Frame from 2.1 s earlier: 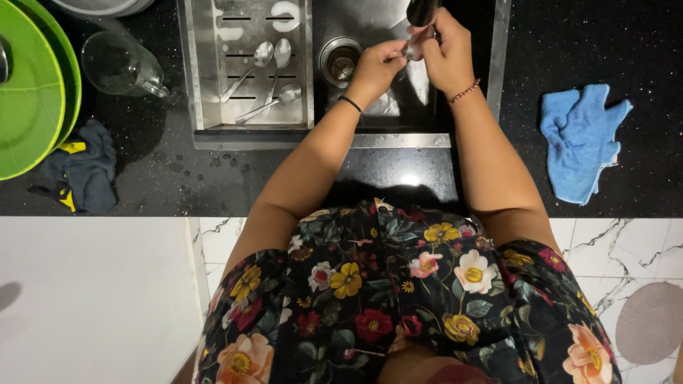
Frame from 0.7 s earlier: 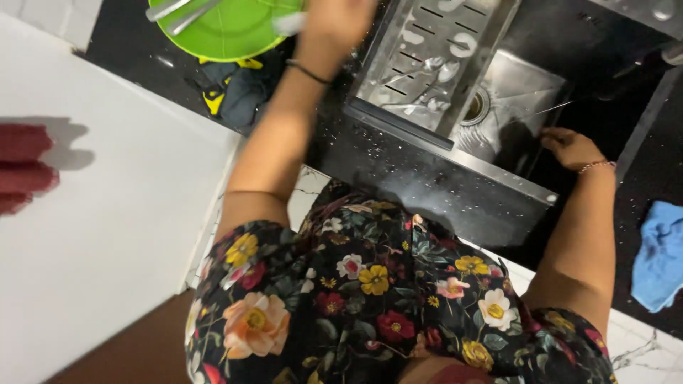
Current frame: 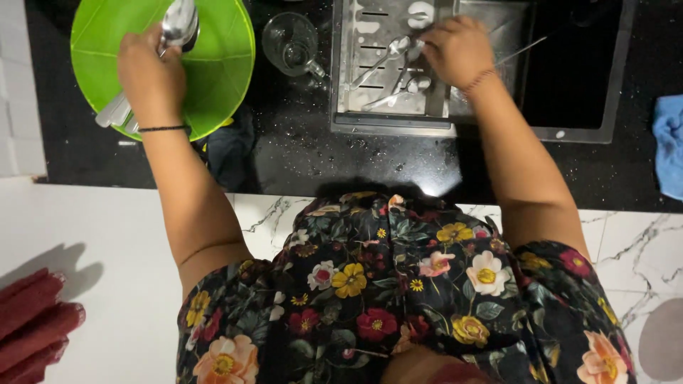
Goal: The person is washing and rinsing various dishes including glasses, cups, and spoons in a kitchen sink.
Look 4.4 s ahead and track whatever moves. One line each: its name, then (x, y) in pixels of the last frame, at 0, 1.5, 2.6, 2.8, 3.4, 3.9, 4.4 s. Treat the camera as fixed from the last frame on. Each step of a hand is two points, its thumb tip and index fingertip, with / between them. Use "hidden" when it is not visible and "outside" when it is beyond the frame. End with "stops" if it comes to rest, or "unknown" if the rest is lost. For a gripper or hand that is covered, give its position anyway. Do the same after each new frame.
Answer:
large steel spoon: (158, 53) (145, 64) stops
small steel teaspoon: (382, 60) (485, 25) (483, 21) (483, 18) (487, 14) (481, 42) (482, 23)
left hand: (175, 52)/(159, 24) (470, 34)/(470, 17) (463, 24)/(470, 22) (469, 23)/(478, 31) (475, 26)/(473, 23) (474, 29)/(477, 30) (469, 33)/(471, 37)
right hand: (429, 48)/(427, 41) outside/(505, 4) outside (490, 3)/outside (493, 15)/outside (491, 5)/(487, 11) (485, 6)/(480, 13)

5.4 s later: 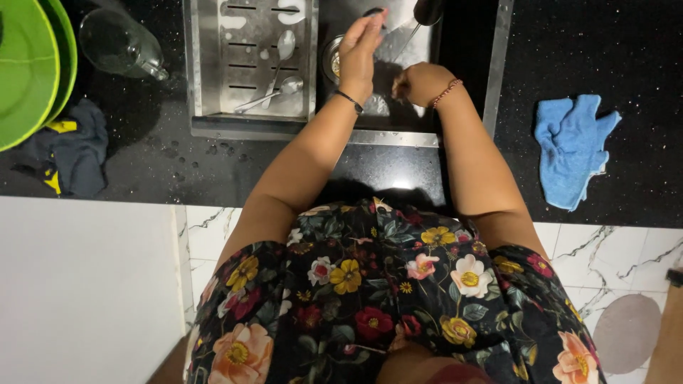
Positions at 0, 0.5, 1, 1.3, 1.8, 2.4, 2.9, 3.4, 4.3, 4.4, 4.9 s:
small steel teaspoon: (370, 21) (362, 50) (191, 39) (105, 34) (102, 43) outside stops
small steel teaspoon: (279, 66) (279, 66) (279, 66) (279, 66) (341, 68) (332, 64) (379, 53) (373, 44) (373, 37) (374, 38) (378, 33)
left hand: (376, 23)/(383, 15) (375, 46)/(375, 26) (107, 40)/(103, 45) (104, 41)/(104, 29) (110, 53)/(96, 30) (258, 62)/(261, 51) (376, 49)/(378, 34) (379, 47)/(386, 53) (379, 42)/(390, 51) (380, 42)/(390, 49) (384, 46)/(388, 41)
right hand: (395, 89)/(394, 87) (398, 89)/(395, 78) (415, 89)/(413, 77) (393, 53)/(393, 44) (364, 41)/(366, 36) (383, 32)/(385, 35) (412, 29)/(413, 34) (387, 33)/(387, 24) (389, 31)/(384, 29) (389, 33)/(382, 27) (389, 44)/(383, 14)

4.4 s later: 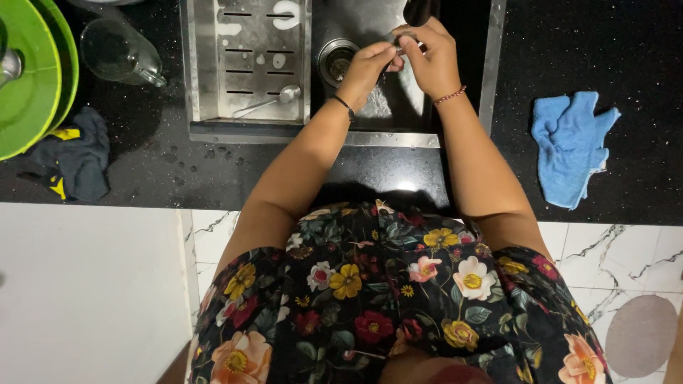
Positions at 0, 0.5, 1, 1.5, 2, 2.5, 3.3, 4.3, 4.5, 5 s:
small steel teaspoon: (396, 46) (400, 41) (398, 45) (394, 49) (385, 47) (385, 35) hidden (95, 66) (12, 84) (12, 84)
small steel teaspoon: (267, 102) (267, 102) (267, 102) (267, 102) (267, 102) (267, 102) (267, 102) (321, 107) (308, 107) (365, 115)
left hand: (394, 47)/(404, 53) (398, 50)/(402, 45) (397, 50)/(403, 46) (398, 54)/(400, 60) (388, 38)/(392, 37) (393, 38)/(400, 31) unknown
right hand: (405, 38)/(398, 32) (405, 49)/(398, 19) (413, 33)/(413, 33) (399, 41)/(396, 42) (381, 68)/(385, 60) (394, 89)/(392, 83) (369, 87)/(371, 77) (366, 76)/(367, 73) (358, 70)/(367, 69) (425, 65)/(429, 65)

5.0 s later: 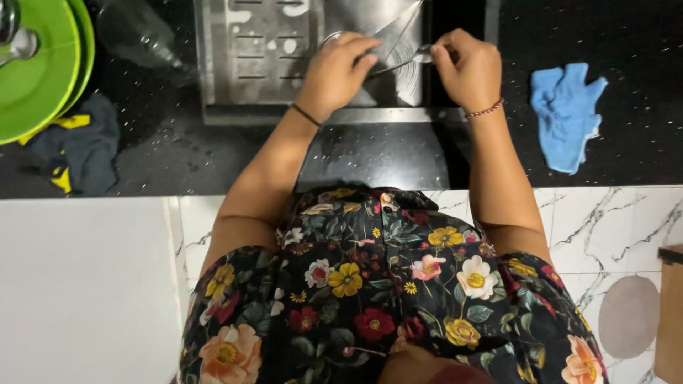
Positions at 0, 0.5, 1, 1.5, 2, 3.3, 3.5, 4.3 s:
small steel teaspoon: (400, 65) (416, 43) (413, 47) (412, 55) (415, 48) (421, 43) (422, 49) (418, 52)
left hand: (374, 57)/(378, 39) (401, 61)/(405, 56) (399, 57)/(404, 55) (401, 55)/(410, 53) (399, 50)/(407, 45) (406, 51)/(412, 51) (411, 53)/(418, 59) (407, 57)/(410, 55)
right hand: (437, 45)/(441, 45) (418, 35)/(422, 37) (417, 37)/(413, 36) (422, 31)/(421, 32) (431, 24)/(437, 29) (418, 47)/(417, 29) (426, 32)/(426, 37) (423, 35)/(418, 43)

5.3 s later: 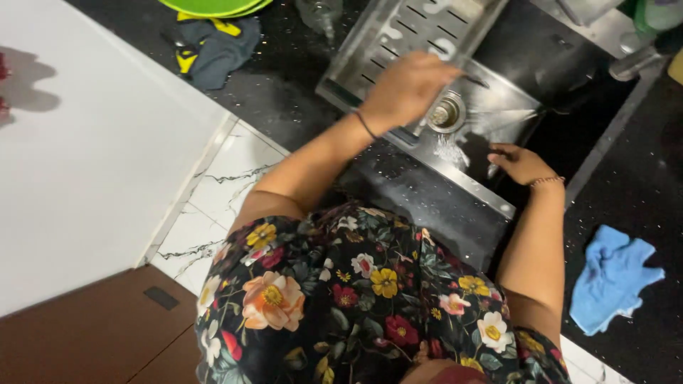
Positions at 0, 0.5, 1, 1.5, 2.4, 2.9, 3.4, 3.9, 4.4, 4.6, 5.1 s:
small steel teaspoon: (464, 77) outside outside outside (255, 13) stops
slotted steel drainer tray: (416, 45) (416, 45) (464, 59) (488, 64) (544, 129) (584, 156) (586, 152) (589, 158) (554, 154) (552, 153) (572, 156)
left hand: (448, 80)/(455, 72) outside outside outside (302, 17)/outside (423, 134)/(436, 111) (463, 130)/(448, 100) (441, 121)/(446, 103) (422, 115)/(429, 95) (413, 107)/(420, 93) (420, 100)/(419, 97)
right hand: (488, 158)/(488, 148) (488, 120)/(489, 111) (466, 101)/(467, 100) (481, 120)/(482, 116) (477, 163)/(503, 159) (507, 172)/(541, 177) (508, 167)/(541, 172) (539, 184)/(566, 183) (545, 193)/(524, 174) (541, 203)/(523, 180) (555, 221)/(541, 192)

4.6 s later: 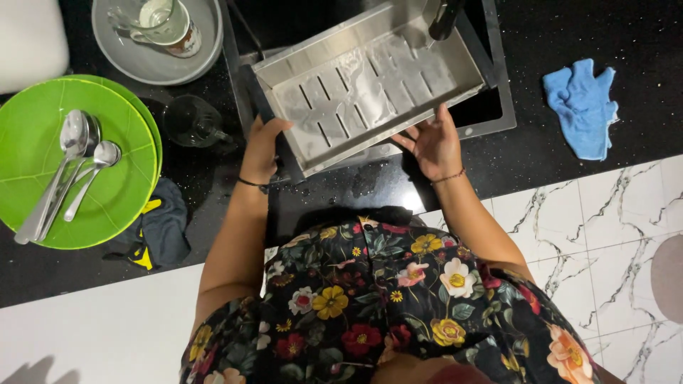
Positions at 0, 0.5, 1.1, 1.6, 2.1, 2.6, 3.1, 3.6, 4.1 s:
slotted steel drainer tray: (365, 85) (377, 81) (400, 54) (411, 26) (416, 23) (412, 42) (394, 66) (363, 78) (377, 66)
left hand: (285, 122)/(285, 106) (288, 112)/(288, 109) (311, 89)/(312, 77) (322, 63)/(318, 43) (328, 57)/(326, 39) (320, 78)/(320, 72) (305, 101)/(304, 99) (277, 113)/(276, 97) (291, 107)/(295, 95)
right hand: (445, 104)/(421, 96) (466, 108)/(441, 94) (466, 81)/(464, 77) (474, 49)/(473, 50) (480, 39)/(478, 45) (484, 62)/(481, 54) (482, 89)/(471, 77) (445, 95)/(427, 96) (459, 90)/(450, 84)

